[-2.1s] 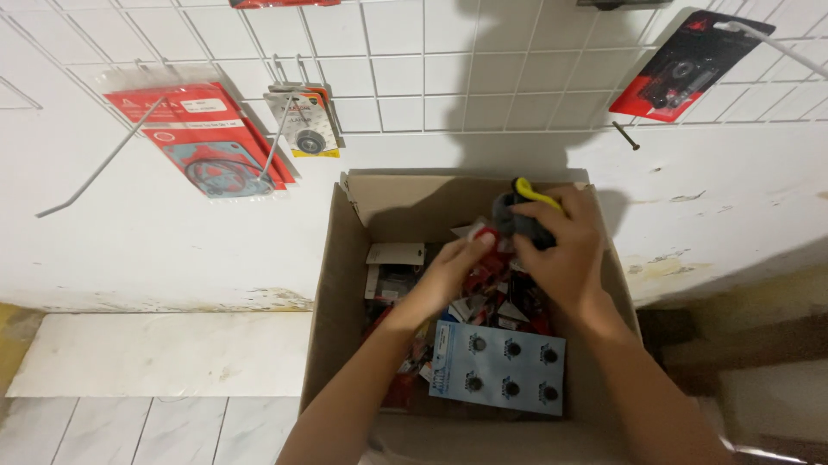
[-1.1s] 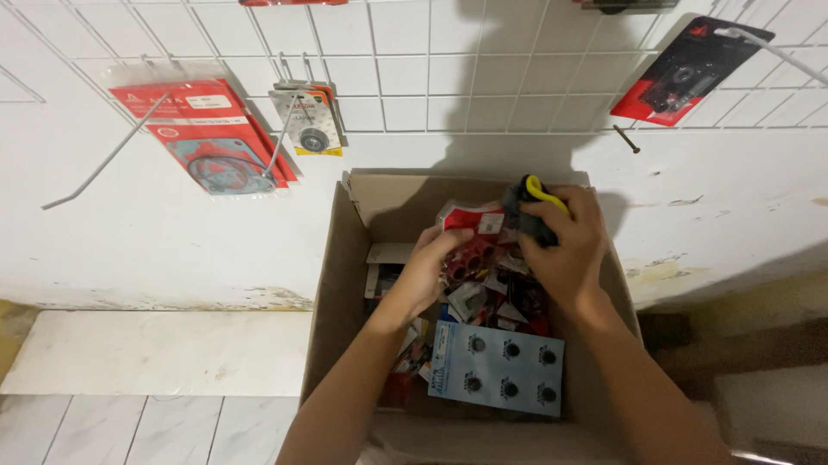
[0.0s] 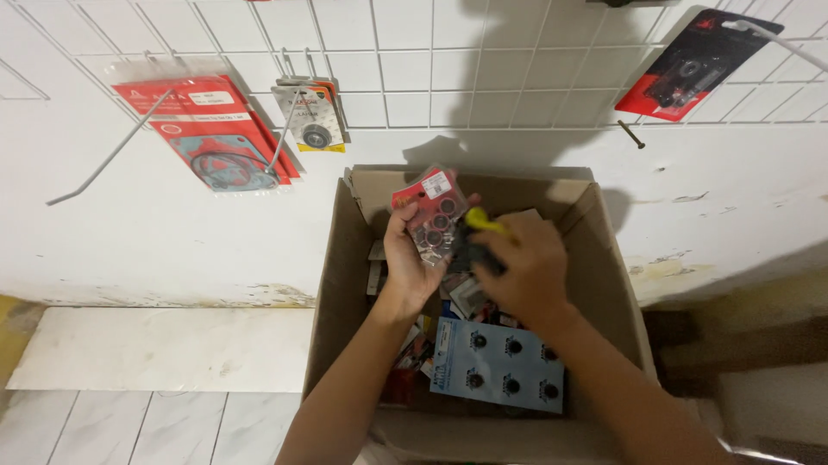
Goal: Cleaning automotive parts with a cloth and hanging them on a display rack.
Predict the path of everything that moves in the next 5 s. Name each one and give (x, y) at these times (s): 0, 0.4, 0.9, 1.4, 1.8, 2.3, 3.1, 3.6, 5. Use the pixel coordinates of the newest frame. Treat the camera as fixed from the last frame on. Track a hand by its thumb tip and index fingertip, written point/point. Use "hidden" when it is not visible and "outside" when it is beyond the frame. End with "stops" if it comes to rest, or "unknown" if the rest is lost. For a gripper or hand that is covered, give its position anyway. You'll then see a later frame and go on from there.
gray cloth with yellow edge: (477, 243) (478, 246) (499, 239) (503, 233) (517, 213) (506, 282) (457, 243) (445, 272) (470, 243)
red blister pack of rollers: (432, 214) (434, 222) (437, 223) (474, 246) (477, 239) (476, 224) (467, 218) (451, 221) hidden
left hand: (421, 191)/(436, 186) (406, 204)/(444, 185) (405, 200)/(451, 189) (460, 213)/(489, 189) (493, 229)/(486, 181) (465, 208)/(427, 187) (424, 187)/(465, 179) (405, 185)/(445, 179) (454, 190)/(487, 209)
right hand: (477, 254)/(482, 238) (473, 258)/(474, 243) (493, 245)/(493, 233) (499, 239)/(495, 225) (518, 221)/(516, 205) (460, 245)/(497, 203) (463, 271)/(463, 242) (456, 283)/(432, 261) (483, 249)/(484, 227)

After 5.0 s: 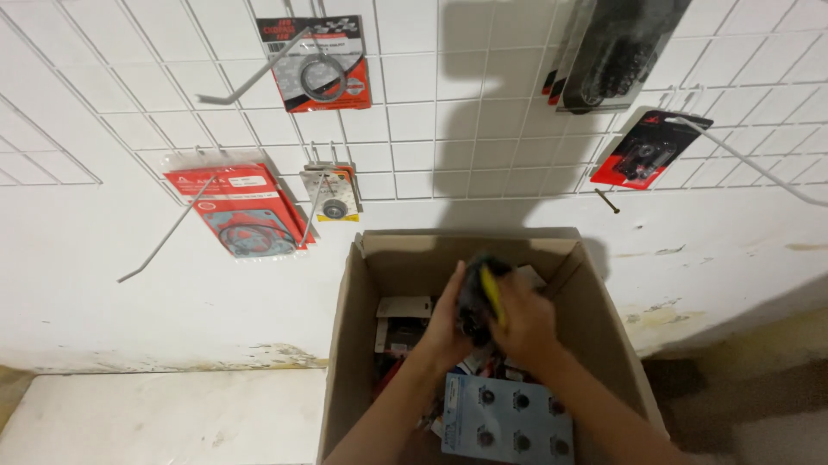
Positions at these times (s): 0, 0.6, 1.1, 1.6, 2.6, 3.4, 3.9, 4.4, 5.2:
gray cloth with yellow edge: (481, 296) (463, 309) (498, 273) (465, 332) (497, 276) (496, 278) (492, 299) (461, 328) (459, 335)
red blister pack of rollers: hidden (464, 277) (469, 290) (490, 295) (475, 303) (470, 297) (468, 293) (472, 285) (479, 291)
left hand: (467, 251)/(494, 265) (430, 247)/(468, 254) (454, 250)/(487, 262) (467, 257)/(496, 271) (475, 340)/(466, 265) (480, 331)/(454, 258) (458, 257)/(475, 263) (452, 257)/(451, 246) (448, 258)/(477, 273)
right hand: (493, 301)/(493, 281) (472, 314)/(463, 310) (498, 280)/(504, 267) (458, 341)/(464, 340) (513, 293)/(515, 290) (505, 292)/(512, 286) (490, 309)/(510, 302) (463, 333)/(464, 330) (460, 345)/(470, 341)

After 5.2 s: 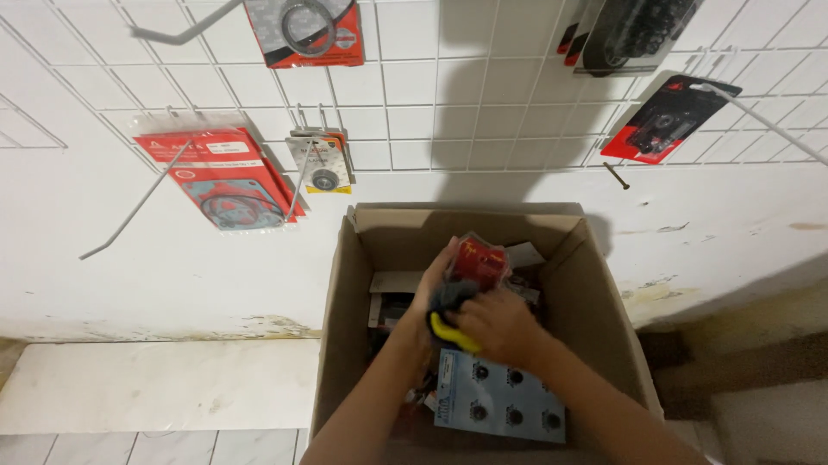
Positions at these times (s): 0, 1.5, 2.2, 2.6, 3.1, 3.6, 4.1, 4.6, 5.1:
gray cloth with yellow edge: (453, 315) hidden hidden hidden hidden hidden hidden (521, 340) (512, 255)
red blister pack of rollers: (475, 270) (448, 283) (555, 53) hidden hidden outside outside outside hidden
left hand: (443, 236)/(472, 250) (430, 261)/(444, 233) (499, 167)/outside unknown
right hand: (454, 325)/(464, 322) (484, 306)/(472, 282) (577, 143)/(592, 105) outside outside outside outside outside (533, 273)/(498, 201)

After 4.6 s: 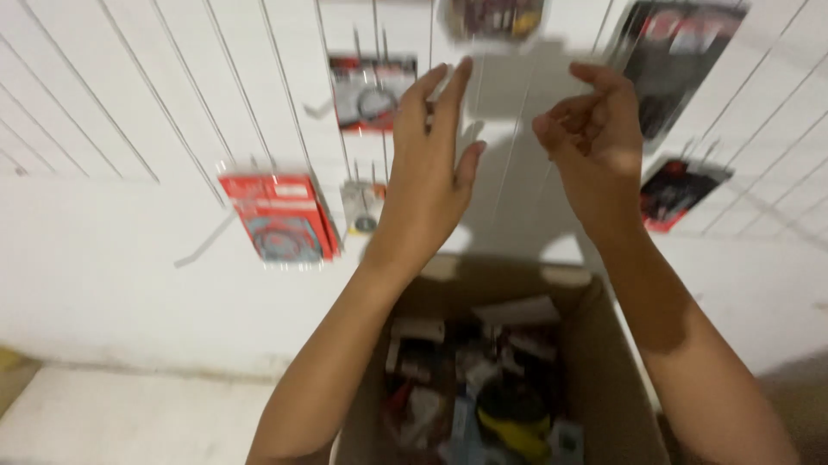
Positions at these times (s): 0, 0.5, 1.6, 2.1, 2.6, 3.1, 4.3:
gray cloth with yellow edge: (514, 416) (524, 378) (504, 372) (515, 353) (496, 361) (474, 417) (470, 433)
long dark parts pack with red logo: hidden hidden hidden hidden (478, 360) (476, 373) (479, 377)
left hand: (477, 145)/(469, 63) (480, 298)/(487, 276) (450, 362)/(445, 362) (465, 380)/(456, 374) (473, 323)/(460, 326) (456, 344)/(492, 354) (452, 342)/(499, 359)
right hand: (538, 126)/(575, 71) (545, 400)/(511, 327) (518, 387)/(511, 359) (522, 369)/(524, 342) (507, 387)/(500, 353) (487, 421)/(470, 401) (479, 436)/(471, 424)

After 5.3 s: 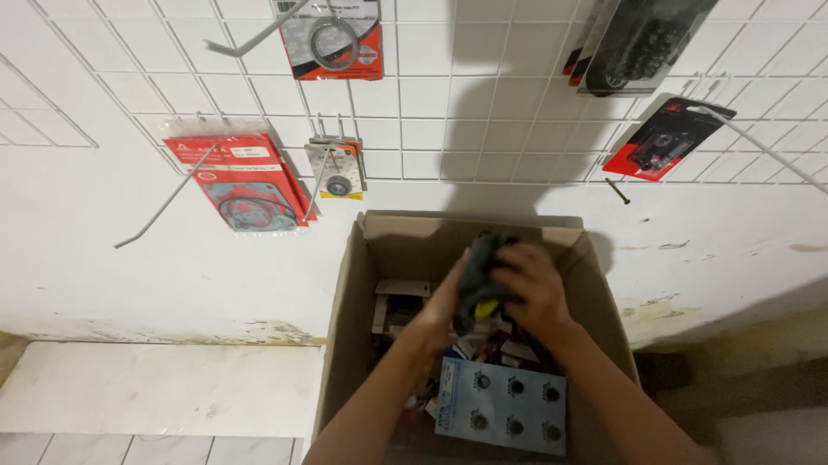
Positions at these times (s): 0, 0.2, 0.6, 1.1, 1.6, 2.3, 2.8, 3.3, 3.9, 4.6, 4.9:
gray cloth with yellow edge: (483, 280) (470, 307) (472, 312) (466, 305) (477, 297) (467, 314) (487, 283) (523, 259) stops
long dark parts pack with red logo: (472, 278) (482, 264) (489, 267) (472, 261) (480, 269) (480, 267) (475, 273) (474, 277) (482, 284) stops
left hand: (460, 244)/(485, 264) (459, 236)/(494, 263) (450, 231)/(499, 258) (445, 234)/(490, 249) (457, 237)/(490, 263) (456, 246)/(487, 267) (479, 237)/(485, 261) (461, 240)/(468, 258) (459, 244)/(472, 260) (478, 240)/(474, 254) (472, 243)/(472, 257)
right hand: (498, 305)/(489, 278) (472, 336)/(466, 314) (484, 323)/(474, 322) (470, 344)/(466, 315) (494, 313)/(486, 297) (473, 332)/(471, 318) (494, 308)/(493, 281) (523, 278)/(515, 263) (517, 288)/(513, 267) (514, 285)/(514, 269) (508, 294)/(514, 266)

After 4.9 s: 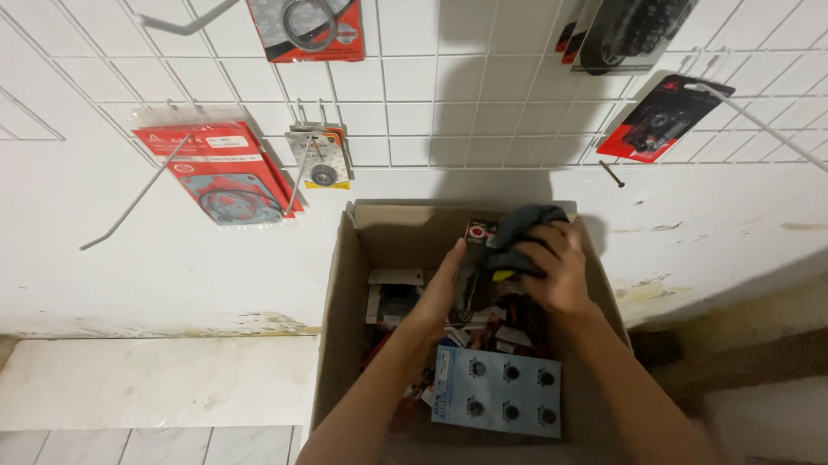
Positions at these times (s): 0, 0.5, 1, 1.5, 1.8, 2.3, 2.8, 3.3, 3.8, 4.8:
gray cloth with yellow edge: (521, 242) (496, 264) (510, 248) (486, 260) (471, 286) (489, 268) (479, 283) (472, 304) (467, 309) (496, 263)
left hand: (468, 227)/(467, 241) (474, 238)/(482, 255) (468, 239)/(475, 260) (443, 229)/(452, 240) (446, 235)/(483, 253) (464, 241)/(494, 266) (472, 234)/(492, 262) (456, 239)/(488, 263) (458, 233)/(492, 253) (479, 238)/(485, 261)
right hand: (505, 278)/(511, 250) (499, 284)/(490, 269) (514, 265)/(504, 227) (496, 278)/(483, 249) (474, 312)/(467, 285) (490, 287)/(482, 261) (485, 301)/(477, 282) (476, 321)/(468, 300) (465, 318)/(460, 314) (506, 273)/(502, 252)

